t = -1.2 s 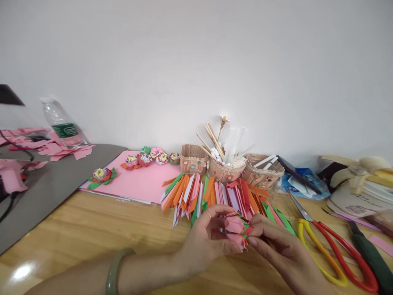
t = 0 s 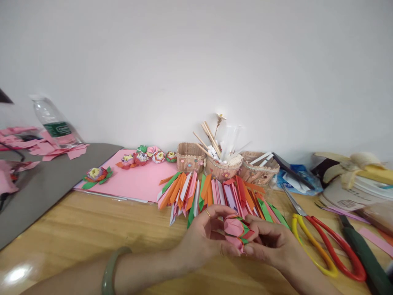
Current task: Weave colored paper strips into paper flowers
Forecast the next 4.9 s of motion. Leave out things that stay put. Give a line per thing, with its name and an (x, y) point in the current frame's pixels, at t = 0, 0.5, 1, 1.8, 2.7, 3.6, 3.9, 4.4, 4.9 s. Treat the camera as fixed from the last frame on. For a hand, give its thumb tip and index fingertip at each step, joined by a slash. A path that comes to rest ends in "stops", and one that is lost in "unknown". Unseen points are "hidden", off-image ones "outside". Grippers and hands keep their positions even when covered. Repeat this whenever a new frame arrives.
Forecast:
pink, green and orange paper flower bud: (236, 234) (234, 227) (234, 228) (232, 225) (234, 228) (228, 222) (229, 222) (235, 232) (231, 225)
left hand: (245, 260)/(233, 216) (241, 245)/(230, 211) (241, 247)/(231, 213) (241, 242)/(229, 211) (243, 249)/(231, 213) (237, 237)/(219, 206) (237, 240)/(220, 208) (243, 256)/(227, 216) (239, 244)/(223, 210)
right hand: (240, 246)/(245, 252) (243, 235)/(239, 244) (247, 234)/(240, 243) (239, 232)/(237, 246) (240, 235)/(240, 247) (250, 234)/(239, 222) (252, 237)/(242, 227) (240, 236)/(246, 245) (259, 237)/(250, 235)

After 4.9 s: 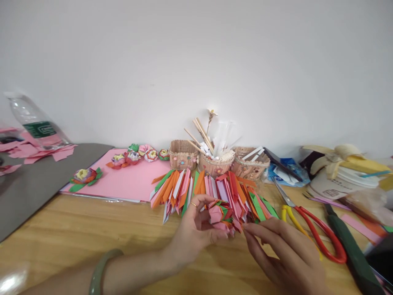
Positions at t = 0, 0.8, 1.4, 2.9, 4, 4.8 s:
pink, green and orange paper flower bud: (222, 219) (228, 221) (231, 229) (224, 222) (222, 218) (222, 218)
left hand: (230, 237)/(215, 205) (227, 232)/(222, 204) (215, 212)/(233, 215) (233, 247)/(221, 206) (232, 235)/(220, 203) (231, 234)/(219, 202)
right hand: (249, 229)/(240, 227) (257, 210)/(247, 201) (234, 241)/(229, 205) (237, 227)/(235, 236) (235, 228)/(232, 230) (234, 226)/(232, 234)

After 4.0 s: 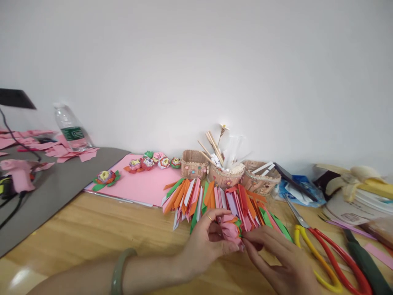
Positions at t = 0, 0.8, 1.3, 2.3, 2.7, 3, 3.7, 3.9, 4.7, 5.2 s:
pink, green and orange paper flower bud: (232, 230) (232, 231) (236, 234) (234, 235) (236, 238) (238, 243) (236, 236) stops
left hand: (242, 248)/(230, 216) (242, 246)/(230, 214) (244, 254)/(231, 217) (244, 256)/(232, 221) (246, 263)/(235, 223) (249, 269)/(237, 225) (243, 259)/(232, 220) (245, 259)/(232, 221) stops
right hand: (246, 243)/(242, 244) (244, 240)/(242, 248) (245, 245)/(242, 259) (242, 241)/(244, 259) (241, 246)/(247, 261) (238, 252)/(251, 263) (244, 244)/(252, 269) (243, 246)/(256, 275) (242, 243)/(249, 257) (242, 242)/(246, 247)

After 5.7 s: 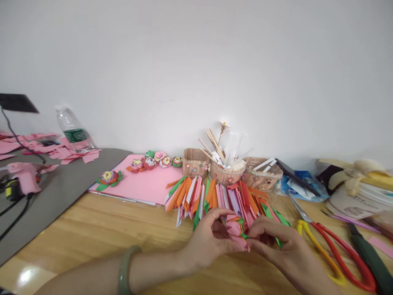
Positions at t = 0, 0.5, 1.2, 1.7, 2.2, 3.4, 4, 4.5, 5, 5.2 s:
pink, green and orange paper flower bud: (237, 231) (237, 232) (244, 225) (236, 229) (235, 228) (238, 228) (241, 225) (235, 226) stops
left hand: (248, 252)/(234, 217) (249, 251)/(235, 218) (172, 193)/(174, 179) (133, 169)/(131, 157) (149, 165)/(147, 158) (163, 159)/(175, 157) (246, 246)/(246, 210) (239, 246)/(236, 212) (239, 251)/(236, 215) (240, 251)/(235, 214)
right hand: (243, 237)/(249, 246) (242, 237)/(242, 247) (251, 228)/(252, 237) (241, 232)/(243, 241) (240, 233)/(244, 242) (242, 231)/(246, 242) (246, 236)/(243, 243) (242, 237)/(239, 248) (239, 238)/(242, 250) (238, 237)/(243, 250)

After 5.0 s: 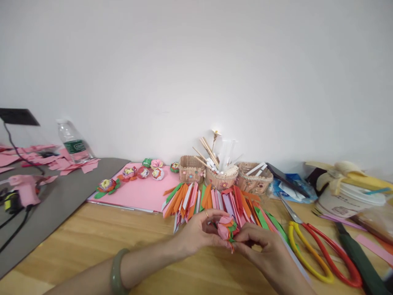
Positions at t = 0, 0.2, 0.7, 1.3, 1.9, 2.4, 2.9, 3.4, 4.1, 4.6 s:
left hand: (231, 251)/(228, 217) (231, 251)/(228, 216) (234, 252)/(228, 217) (233, 244)/(222, 215) (229, 244)/(226, 213) (231, 249)/(227, 217) (234, 248)/(229, 218) (233, 247)/(227, 216) (229, 241)/(225, 213) (229, 238)/(225, 214)
right hand: (231, 239)/(235, 251) (230, 238)/(235, 251) (230, 240)/(236, 252) (239, 238)/(233, 236) (249, 245)/(237, 235) (238, 239)/(233, 236) (237, 237)/(234, 240) (235, 234)/(232, 242) (234, 232)/(229, 240) (233, 231)/(231, 242)

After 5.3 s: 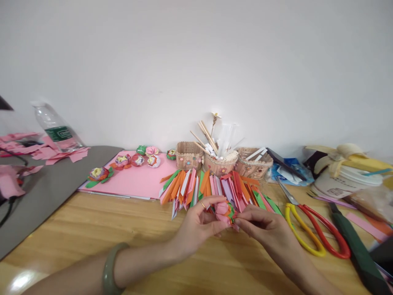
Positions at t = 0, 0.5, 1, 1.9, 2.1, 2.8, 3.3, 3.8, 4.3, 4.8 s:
pink, green and orange paper flower bud: (225, 214) (226, 215) (224, 213) (228, 220) (227, 218) (227, 220) (227, 218) (228, 220) (227, 221) (229, 226)
left hand: (232, 224)/(226, 201) (229, 222)/(226, 201) (229, 225)/(226, 202) (231, 232)/(228, 205) (231, 230)/(228, 205) (232, 233)/(230, 207) (232, 234)/(228, 205) (233, 237)/(230, 209) (233, 236)/(230, 209) (235, 242)/(233, 213)
right hand: (234, 219)/(234, 229) (236, 219)/(236, 231) (237, 222)/(230, 222) (233, 222)/(237, 232) (234, 222)/(235, 234) (231, 224)/(239, 234) (234, 222)/(236, 235) (233, 225)/(237, 234) (233, 223)/(234, 233) (234, 229)/(243, 239)

